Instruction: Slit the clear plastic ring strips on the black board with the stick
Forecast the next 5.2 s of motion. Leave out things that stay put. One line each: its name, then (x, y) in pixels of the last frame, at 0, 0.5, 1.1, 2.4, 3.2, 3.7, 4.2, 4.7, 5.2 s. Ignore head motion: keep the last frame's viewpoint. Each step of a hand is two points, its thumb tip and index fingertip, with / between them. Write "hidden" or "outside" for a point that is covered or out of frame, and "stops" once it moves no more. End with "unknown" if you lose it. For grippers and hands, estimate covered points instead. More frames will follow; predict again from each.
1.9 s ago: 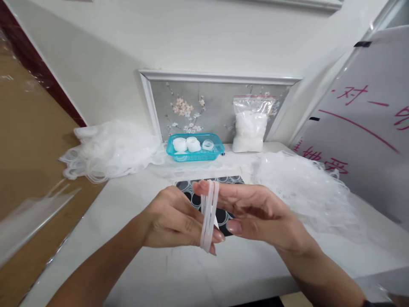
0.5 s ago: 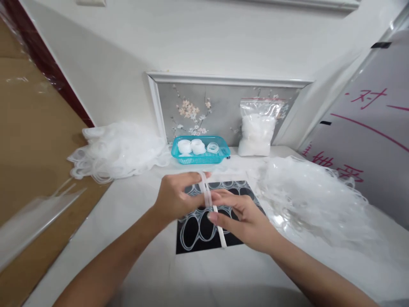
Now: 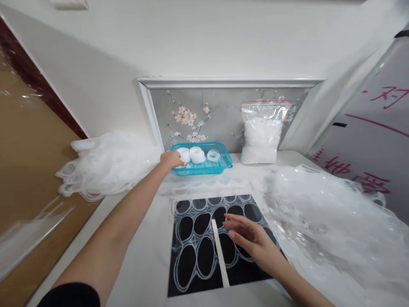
white stick knife with black tip: (220, 252) (220, 252) (220, 252) (294, 242) (215, 219) (199, 222) (205, 218) (209, 219) (210, 220)
clear plastic sheet of ring strips: (214, 218) (214, 218) (214, 218) (224, 238) (215, 248) stops
left hand: (187, 165)/(179, 158) (187, 162)/(184, 160) (187, 165)/(183, 162) outside (192, 279)/(190, 251) stops
right hand: (228, 230)/(223, 215) (228, 236)/(222, 224) (217, 249)/(223, 249) (310, 261)/(314, 271) (216, 229)/(211, 209) (194, 220)/(191, 223) (186, 231)/(187, 233) (185, 237)/(186, 238) (187, 237)/(186, 239)

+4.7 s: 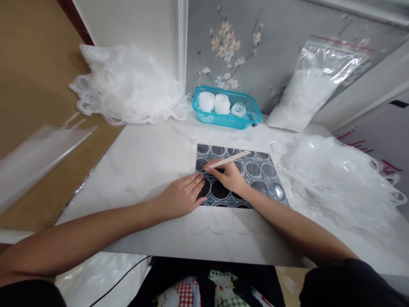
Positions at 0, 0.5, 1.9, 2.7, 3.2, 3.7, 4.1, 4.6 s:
white stick knife with black tip: (228, 159) (227, 161) (245, 165) (263, 164) (260, 169) (272, 168) (283, 167) (274, 168)
left hand: (206, 198)/(206, 182) (206, 198)/(205, 182) (221, 203)/(217, 180) (238, 197)/(233, 177) (241, 202)/(235, 180) (253, 206)/(240, 184) (261, 210)/(251, 180) (262, 210)/(251, 180)
right hand: (205, 168)/(203, 170) (206, 169)/(203, 171) (223, 170)/(219, 171) (244, 164)/(238, 167) (240, 172)/(233, 173) unknown

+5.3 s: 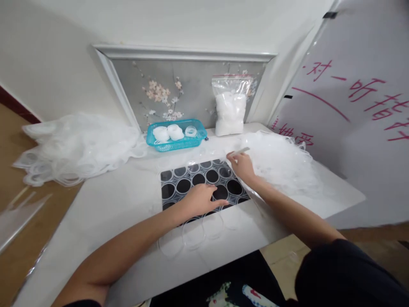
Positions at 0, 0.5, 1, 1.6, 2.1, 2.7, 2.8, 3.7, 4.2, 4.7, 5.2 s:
white stick knife with black tip: (238, 152) (235, 170) (230, 172) (237, 169) (237, 169) (268, 131) (261, 130) (227, 174) (248, 136) (218, 177) (220, 188)
left hand: (229, 203)/(219, 191) (236, 204)/(226, 184) (239, 207)/(227, 184) (236, 202)/(227, 185) (236, 203)/(226, 184) (237, 206)/(228, 184) (237, 206)/(229, 185) (235, 208)/(220, 190) (231, 212)/(218, 195) (216, 218)/(204, 196) (216, 218)/(205, 196)
right hand: (230, 156)/(226, 159) (227, 172)/(224, 174) (229, 171)/(223, 171) (230, 169)/(227, 172) (228, 173)/(226, 175) (248, 141)/(241, 142) (247, 134)/(241, 136) (217, 180)/(214, 182) (234, 142)/(228, 144) (203, 185)/(201, 186) (204, 191)/(199, 192)

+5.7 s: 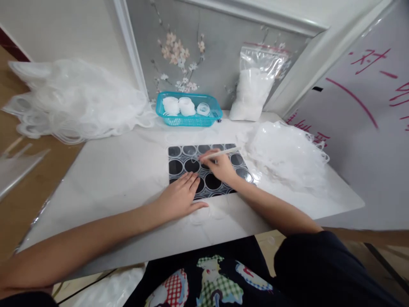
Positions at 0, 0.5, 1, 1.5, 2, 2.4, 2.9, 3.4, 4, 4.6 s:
white stick knife with black tip: (219, 153) (215, 162) (207, 172) (195, 159) (195, 161) (193, 163) (240, 146) (313, 102) (262, 117) (232, 124)
bunch of clear plastic rings: hidden hidden hidden hidden hidden hidden (219, 166) (237, 134) (209, 134) (189, 123)
left hand: (209, 207)/(200, 180) (203, 209)/(193, 184) (204, 208)/(194, 184) (202, 209)/(187, 184) (202, 208)/(187, 187) (199, 202)/(186, 190) (200, 183)/(198, 168) (204, 95)/(212, 105) (214, 121)/(215, 134) (186, 96)/(189, 115)
right hand: (206, 154)/(201, 158) (195, 172)/(192, 174) (202, 159)/(195, 161) (176, 175)/(174, 177) (178, 174)/(175, 175) (185, 151)/(181, 152) (221, 151)/(220, 152) (258, 120)/(256, 117) (219, 128)/(211, 129) (201, 143)/(192, 150)

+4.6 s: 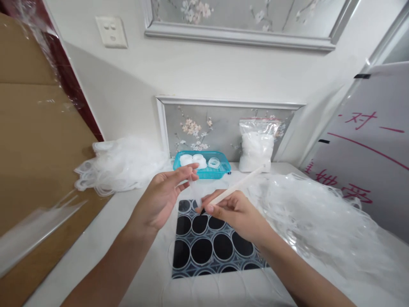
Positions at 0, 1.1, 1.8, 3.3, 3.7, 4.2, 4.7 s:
white stick knife with black tip: (233, 188) hidden (265, 185) (271, 205) (279, 218) (279, 218) (287, 199)
bunch of clear plastic rings: (197, 188) (219, 185) (215, 187) (209, 208) (208, 216) (208, 217) (214, 185)
left hand: (195, 170)/(197, 181) (210, 208)/(209, 215) (207, 196)/(206, 200) (206, 215)/(224, 220) (200, 222)/(219, 235) (201, 222)/(220, 234) (199, 185)/(218, 185)
right hand: (206, 206)/(199, 211) (280, 177)/(267, 187) (265, 186)/(258, 192) (280, 218)/(267, 226) (299, 237)/(284, 248) (296, 246)/(285, 258) (288, 214)/(280, 223)

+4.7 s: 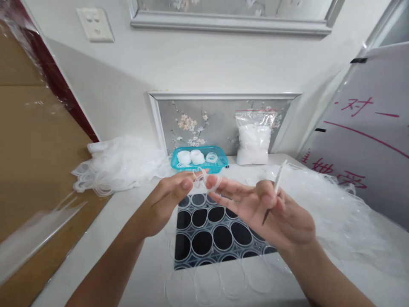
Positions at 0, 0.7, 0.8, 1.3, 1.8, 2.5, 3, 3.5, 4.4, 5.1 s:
white stick knife with black tip: (275, 189) (249, 172) (248, 173) (232, 182) (250, 188) (301, 204) (234, 209) (286, 187) (257, 182) (251, 179)
bunch of clear plastic rings: (206, 180) (201, 183) (199, 190) (196, 197) (213, 179) (218, 196) (200, 187) (215, 184) (208, 191) (177, 154)
left hand: (192, 181)/(213, 179) (206, 196)/(204, 202) (205, 192)/(202, 201) (205, 186)/(203, 198) (210, 208)/(210, 207) (209, 239)/(219, 235) (188, 207)/(207, 187) (180, 217)/(203, 225) (194, 219)/(222, 202) (184, 157)/(178, 153)
right hand: (276, 203)/(269, 213) (225, 193)/(218, 193) (223, 195)/(217, 196) (215, 201)/(210, 201) (264, 162)/(258, 167) (325, 194)/(308, 197) (210, 232)/(203, 236) (288, 206)/(279, 212) (231, 204)/(224, 200) (231, 188)/(225, 188)

